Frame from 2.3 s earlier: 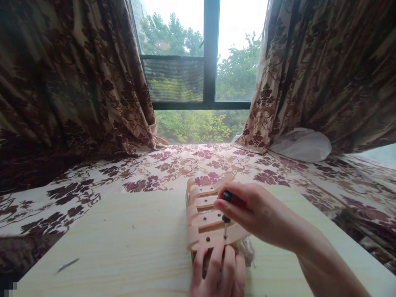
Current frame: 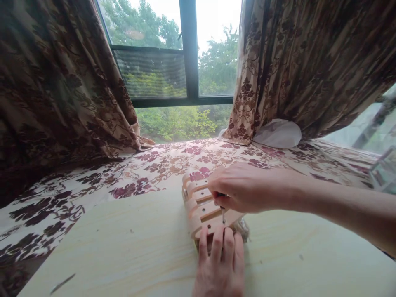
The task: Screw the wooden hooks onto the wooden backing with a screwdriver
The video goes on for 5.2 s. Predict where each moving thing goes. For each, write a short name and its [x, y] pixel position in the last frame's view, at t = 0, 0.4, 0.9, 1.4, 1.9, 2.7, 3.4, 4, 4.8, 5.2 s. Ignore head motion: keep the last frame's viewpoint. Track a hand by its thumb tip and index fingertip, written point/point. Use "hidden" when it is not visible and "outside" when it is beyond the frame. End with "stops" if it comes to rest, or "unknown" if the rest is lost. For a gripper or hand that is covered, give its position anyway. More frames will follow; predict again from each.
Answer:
left hand: [237, 260]/[238, 237] [234, 254]/[237, 237] [234, 248]/[238, 239] [235, 257]/[237, 237] [231, 251]/[236, 237] [232, 254]/[236, 237] [232, 250]/[236, 237] [232, 251]/[237, 237] [230, 240]/[236, 237] [229, 239]/[235, 237]

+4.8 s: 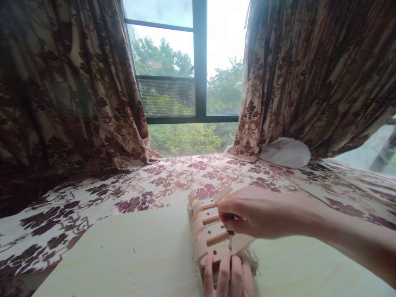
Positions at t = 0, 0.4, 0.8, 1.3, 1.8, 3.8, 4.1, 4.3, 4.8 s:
left hand: [239, 268]/[245, 266] [238, 268]/[244, 266] [237, 274]/[244, 265] [241, 283]/[246, 265] [241, 285]/[246, 265] unknown

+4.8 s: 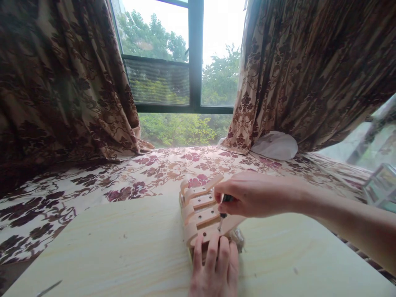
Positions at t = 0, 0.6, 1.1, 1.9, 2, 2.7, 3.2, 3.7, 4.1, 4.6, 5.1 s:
left hand: [227, 263]/[233, 245] [228, 265]/[233, 245] [225, 261]/[232, 244] [224, 256]/[231, 245] [224, 257]/[231, 245] [225, 259]/[232, 245] [226, 262]/[233, 245] [225, 260]/[232, 244] [225, 261]/[232, 245] [225, 260]/[231, 245] [223, 253]/[232, 246]
right hand: [225, 205]/[226, 208] [224, 205]/[226, 207] [224, 201]/[221, 202] [219, 202]/[221, 206] [221, 202]/[223, 206] [220, 203]/[222, 209] [221, 203]/[227, 209] [223, 204]/[226, 210] [220, 203]/[228, 207] [220, 203]/[225, 207] [221, 207]/[223, 209]

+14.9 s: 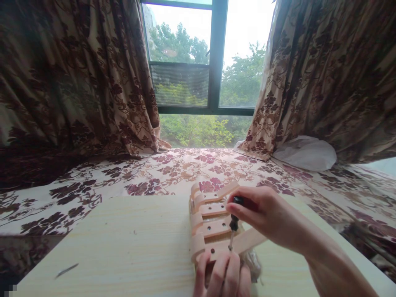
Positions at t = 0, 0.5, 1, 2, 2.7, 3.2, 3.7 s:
small black and green screwdriver: [235, 219] [234, 218] [230, 219] [235, 226] [234, 224] [235, 225] [236, 227]
right hand: [229, 206]/[230, 215] [227, 203]/[231, 214] [227, 212]/[236, 221] [237, 222]/[239, 227] [237, 216]/[241, 224] [240, 217]/[238, 221] [241, 223]/[242, 229]

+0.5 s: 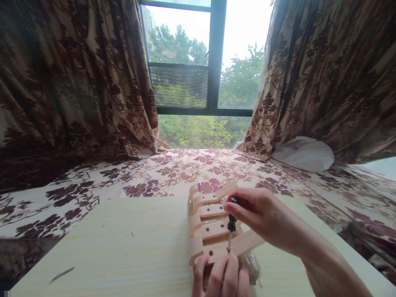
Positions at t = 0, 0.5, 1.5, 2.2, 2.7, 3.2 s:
small black and green screwdriver: [232, 220] [228, 221] [234, 228] [233, 226] [233, 227] [234, 229]
right hand: [225, 205]/[229, 216] [225, 214]/[234, 223] [236, 224]/[237, 229] [235, 218]/[239, 226] [238, 219]/[237, 223] [239, 225]/[241, 231]

